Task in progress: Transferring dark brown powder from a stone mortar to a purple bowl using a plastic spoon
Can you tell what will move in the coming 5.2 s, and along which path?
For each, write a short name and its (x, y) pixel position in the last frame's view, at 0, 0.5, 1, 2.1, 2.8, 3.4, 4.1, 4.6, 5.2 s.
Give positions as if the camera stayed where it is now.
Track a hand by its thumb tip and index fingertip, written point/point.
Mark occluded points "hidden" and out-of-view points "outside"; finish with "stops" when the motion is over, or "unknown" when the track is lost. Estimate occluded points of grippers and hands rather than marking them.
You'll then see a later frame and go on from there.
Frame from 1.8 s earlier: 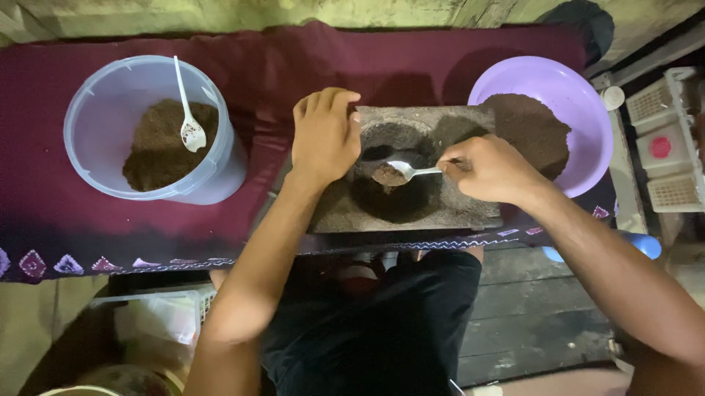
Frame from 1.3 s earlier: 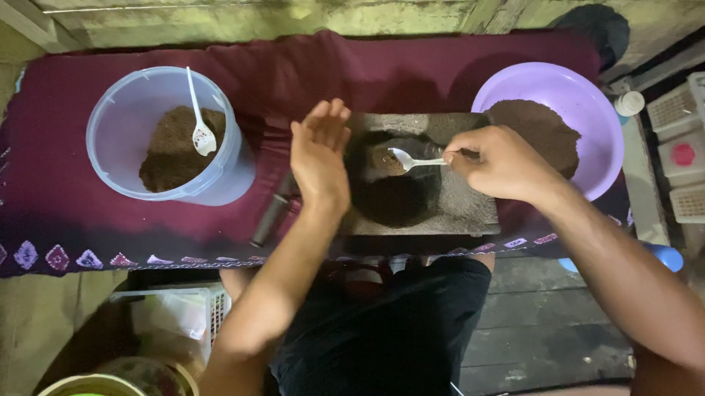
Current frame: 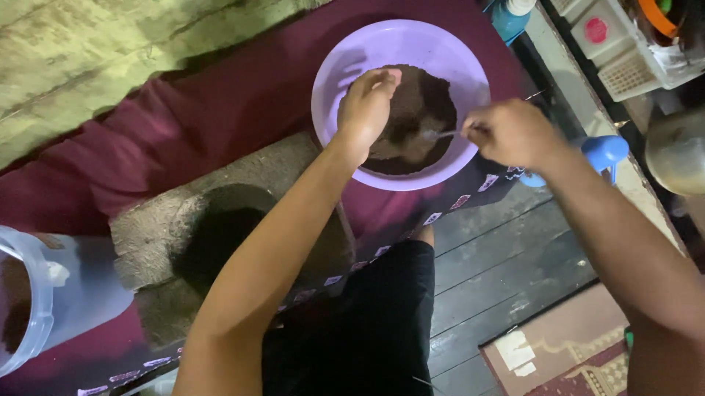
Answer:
silver metal spoon: (443, 134) (432, 106) (241, 209) (247, 214) (245, 252) (215, 223) (333, 142) (436, 118) (415, 118)
left hand: (387, 78)/(400, 76) (285, 115)/(290, 97) (161, 207)/(152, 191) (164, 212)/(148, 193) (165, 211)/(151, 192) (116, 222)/(138, 191) (237, 113)/(292, 82) (337, 71)/(357, 45) (216, 135)/(200, 97)
right hand: (469, 134)/(463, 136) (472, 113)/(465, 112) (282, 204)/(283, 204) (282, 219)/(290, 217) (267, 248)/(274, 250) (244, 216)/(247, 212) (372, 137)/(364, 135) (473, 119)/(459, 117) (459, 128)/(453, 120)

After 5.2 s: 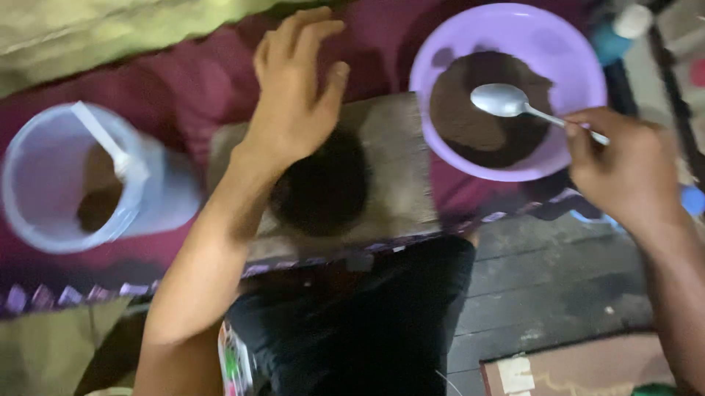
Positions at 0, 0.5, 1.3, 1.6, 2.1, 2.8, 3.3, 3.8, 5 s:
silver metal spoon: (525, 108) (328, 163) (306, 210) (304, 215) (321, 224) (314, 179) (329, 176) (334, 220) (330, 161)
rectangular stone mortar: (322, 179) (317, 176) (320, 191) (320, 196) (321, 201) (315, 205) (316, 206) (322, 194) (320, 176)
left hand: (339, 71)/(341, 27) (270, 131)/(259, 113) (278, 156)/(259, 131) (278, 159)/(258, 133) (278, 162)/(258, 136) (277, 167)/(255, 140) (276, 165)/(256, 141) (282, 156)/(263, 129) (209, 139)/(242, 110)
right hand: (574, 128)/(568, 119) (358, 175)/(360, 173) (339, 237)/(329, 224) (333, 238)/(328, 229) (354, 233)/(349, 237) (343, 201)/(347, 200) (369, 192)/(358, 185) (360, 221)/(362, 229) (371, 161)/(360, 165)

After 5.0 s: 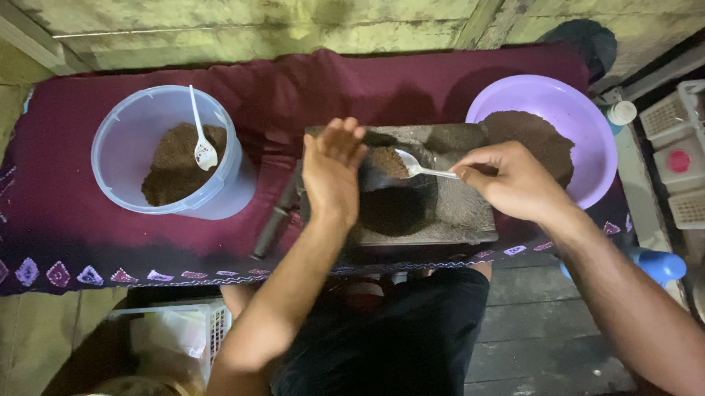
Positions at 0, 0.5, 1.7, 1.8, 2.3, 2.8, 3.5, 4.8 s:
silver metal spoon: (421, 169) (496, 147) (553, 134) (507, 149) (376, 193) (385, 175) (395, 185) (412, 171)
left hand: (308, 138)/(338, 120) (416, 109)/(476, 100) (426, 90)/(425, 74) (368, 102)/(368, 83) (344, 135)/(335, 114) (340, 140)/(334, 116) (352, 146)/(337, 133) (367, 126)/(359, 137)
right hand: (460, 173)/(448, 176) (538, 151)/(522, 157) (591, 161)/(585, 153) (542, 169)/(534, 162) (399, 216)/(402, 219) (408, 184)/(413, 189) (427, 194)/(423, 192) (453, 195)/(451, 200)

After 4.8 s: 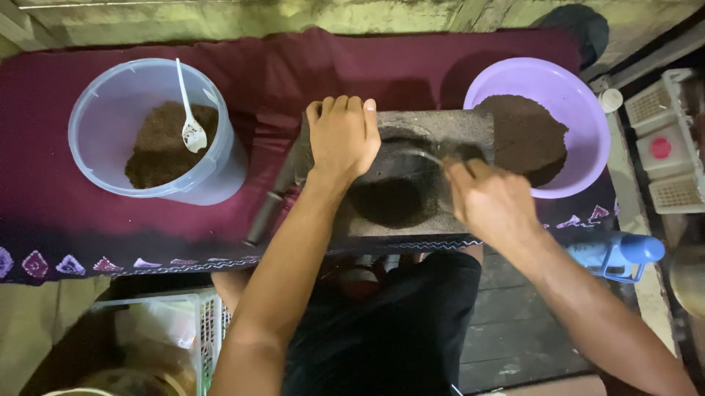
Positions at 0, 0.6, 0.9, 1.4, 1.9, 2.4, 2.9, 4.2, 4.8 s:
silver metal spoon: (416, 152) (412, 154) (407, 154) (403, 197) (415, 218) (400, 190) (400, 172) (399, 171) (404, 209)
rectangular stone mortar: (394, 175) (394, 176) (394, 180) (396, 185) (397, 191) (397, 192) (396, 193) (396, 189) (397, 184)
left hand: (370, 105)/(360, 117) (375, 119)/(362, 118) (377, 131)/(364, 118) (375, 134)/(363, 122) (379, 140)/(366, 127) (379, 140)/(366, 127) (378, 140)/(365, 128) (377, 136)/(365, 126) (378, 134)/(366, 122)
right hand: (459, 176)/(456, 181) (451, 179)/(448, 178) (441, 175)/(440, 167) (439, 206)/(442, 212) (445, 234)/(450, 240) (427, 206)/(430, 213) (439, 184)/(425, 178) (435, 190)/(429, 187) (429, 213)/(426, 224)

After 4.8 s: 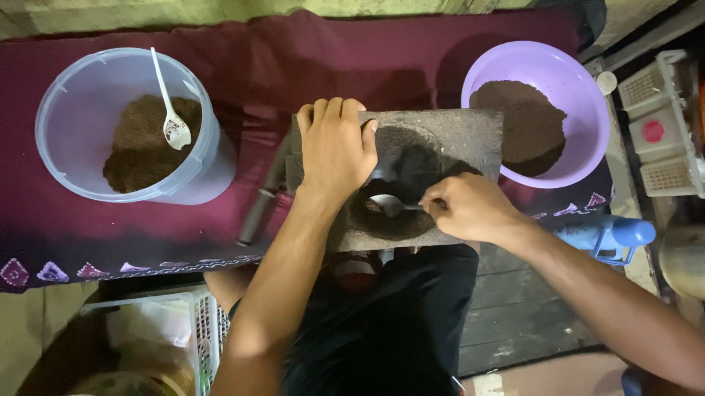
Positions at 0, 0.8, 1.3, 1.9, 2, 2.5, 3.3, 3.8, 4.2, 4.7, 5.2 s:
silver metal spoon: (402, 206) (430, 151) (516, 112) (553, 131) (552, 132) (509, 127) (374, 193) (388, 185) (383, 172) (390, 168) (395, 174)
rectangular stone mortar: (394, 180) (399, 161) (399, 161) (399, 161) (399, 161) (399, 161) (395, 169) (393, 167) (395, 157) (397, 161) (399, 183)
left hand: (373, 127)/(360, 115) (306, 60)/(323, 48) (430, 82)/(481, 72) (596, 92)/(554, 63) (584, 62)/(550, 48) (429, 66)/(414, 45) (349, 130)/(335, 104) (347, 138)/(334, 104) (350, 121)/(335, 88) (360, 118)/(343, 98) (363, 142)/(351, 115)
right hand: (428, 210)/(425, 220) (477, 153)/(459, 157) (562, 117)/(544, 126) (581, 164)/(582, 158) (581, 167)/(586, 160) (560, 144)/(546, 142) (401, 212)/(406, 215) (410, 194)/(412, 195) (412, 180)/(406, 172) (412, 189)/(408, 172) (425, 195)/(416, 191)

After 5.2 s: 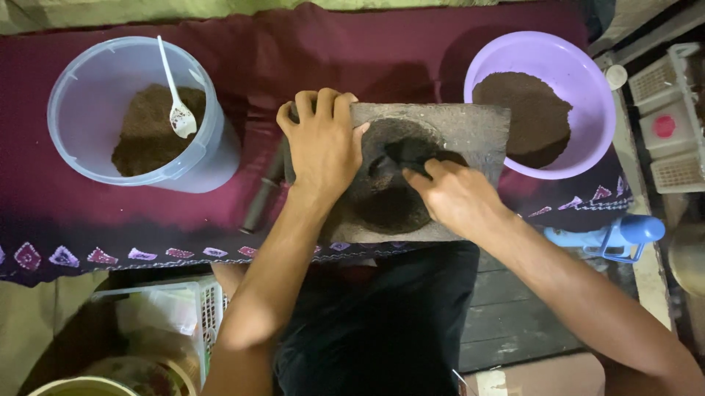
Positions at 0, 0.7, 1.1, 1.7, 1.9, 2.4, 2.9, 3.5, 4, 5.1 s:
silver metal spoon: (393, 164) (401, 169) (402, 188) (392, 210) (393, 198) (423, 150) (541, 104) (586, 116) (504, 116) (391, 176)
rectangular stone mortar: (398, 173) (396, 183) (396, 183) (397, 174) (397, 165) (394, 148) (405, 149) (405, 149) (405, 149) (401, 172)
left hand: (362, 131)/(349, 104) (363, 140)/(351, 112) (363, 139)/(352, 111) (362, 129)/(351, 105) (364, 120)/(351, 94) (371, 103)/(347, 82) (438, 38)/(478, 49) (525, 64)/(556, 24) (361, 85)/(342, 61) (362, 129)/(345, 104)
right hand: (423, 184)/(414, 181) (434, 194)/(421, 179) (434, 198)/(434, 205) (430, 213)/(416, 214) (425, 198)/(413, 201) (463, 154)/(447, 154) (584, 115)/(568, 109) (604, 150)/(605, 133) (547, 136)/(532, 128) (426, 189)/(415, 186)

